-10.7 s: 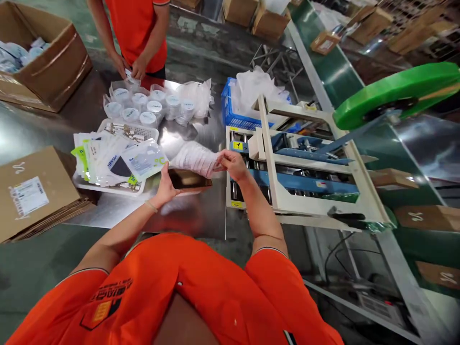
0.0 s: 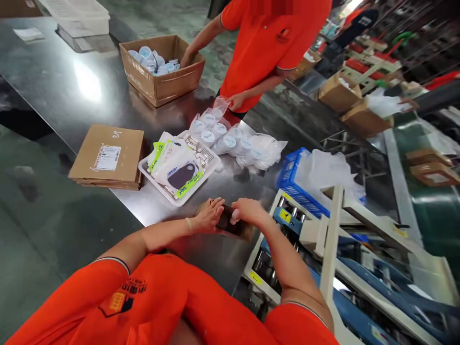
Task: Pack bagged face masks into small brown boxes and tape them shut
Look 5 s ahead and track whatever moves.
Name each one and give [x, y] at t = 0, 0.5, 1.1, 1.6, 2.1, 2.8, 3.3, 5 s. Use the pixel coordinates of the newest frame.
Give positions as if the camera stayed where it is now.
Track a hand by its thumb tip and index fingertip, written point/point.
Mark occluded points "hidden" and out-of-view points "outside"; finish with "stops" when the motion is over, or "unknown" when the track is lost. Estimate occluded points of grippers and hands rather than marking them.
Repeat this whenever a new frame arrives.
small brown cardboard box: [234, 221] [230, 221] [226, 220] [219, 217] [228, 220] [226, 216] [224, 214] hidden
bagged black face mask: [178, 172] [175, 173] [207, 166] [229, 214] [229, 212] [228, 210] hidden hidden
right hand: [239, 217]/[234, 211] [179, 167]/[170, 159] [223, 161]/[218, 157] [228, 228]/[223, 229] unknown

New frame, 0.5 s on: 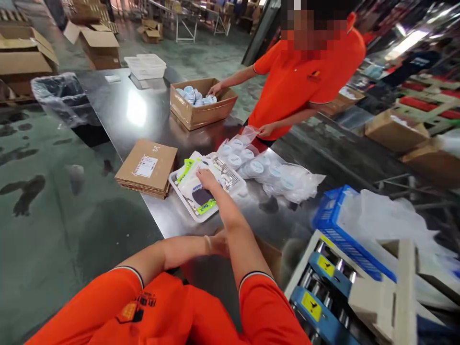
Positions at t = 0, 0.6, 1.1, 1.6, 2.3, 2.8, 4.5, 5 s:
small brown cardboard box: [253, 252] [248, 249] [240, 245] [251, 250] [248, 245] [245, 243] hidden hidden
small brown cardboard box: [147, 164] [147, 164] [147, 164] [147, 164] [147, 164] [147, 164] [149, 164] [231, 248]
bagged black face mask: [200, 190] [233, 187] [252, 243] [252, 241] [252, 239] hidden hidden hidden
right hand: [205, 184]/[197, 176] [250, 184]/[245, 180] [250, 259]/[244, 259] unknown

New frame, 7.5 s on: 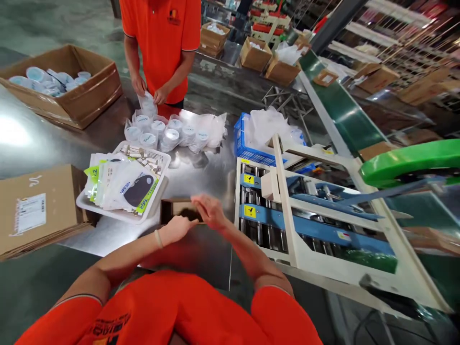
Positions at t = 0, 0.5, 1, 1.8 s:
left hand: [189, 225]/[196, 222] [176, 207]/[178, 195] [175, 208]/[176, 195] [181, 210]/[181, 206]
right hand: [188, 213]/[186, 212] [200, 156]/[202, 154] [208, 141]/[207, 143] unknown

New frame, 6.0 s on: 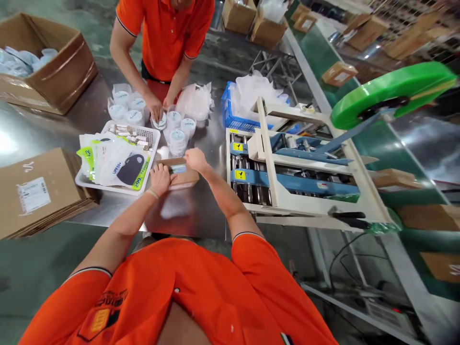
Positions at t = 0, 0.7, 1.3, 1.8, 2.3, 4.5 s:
small brown cardboard box: [178, 173] [204, 159] [251, 158] hidden hidden hidden
small brown cardboard box: [34, 190] [34, 190] [34, 190] [30, 192] [101, 193] [187, 173]
left hand: [177, 173]/[168, 170] [199, 169]/[188, 154] [202, 166]/[202, 151] [9, 209]/[5, 217] [72, 223]/[71, 222] [178, 178]/[159, 163]

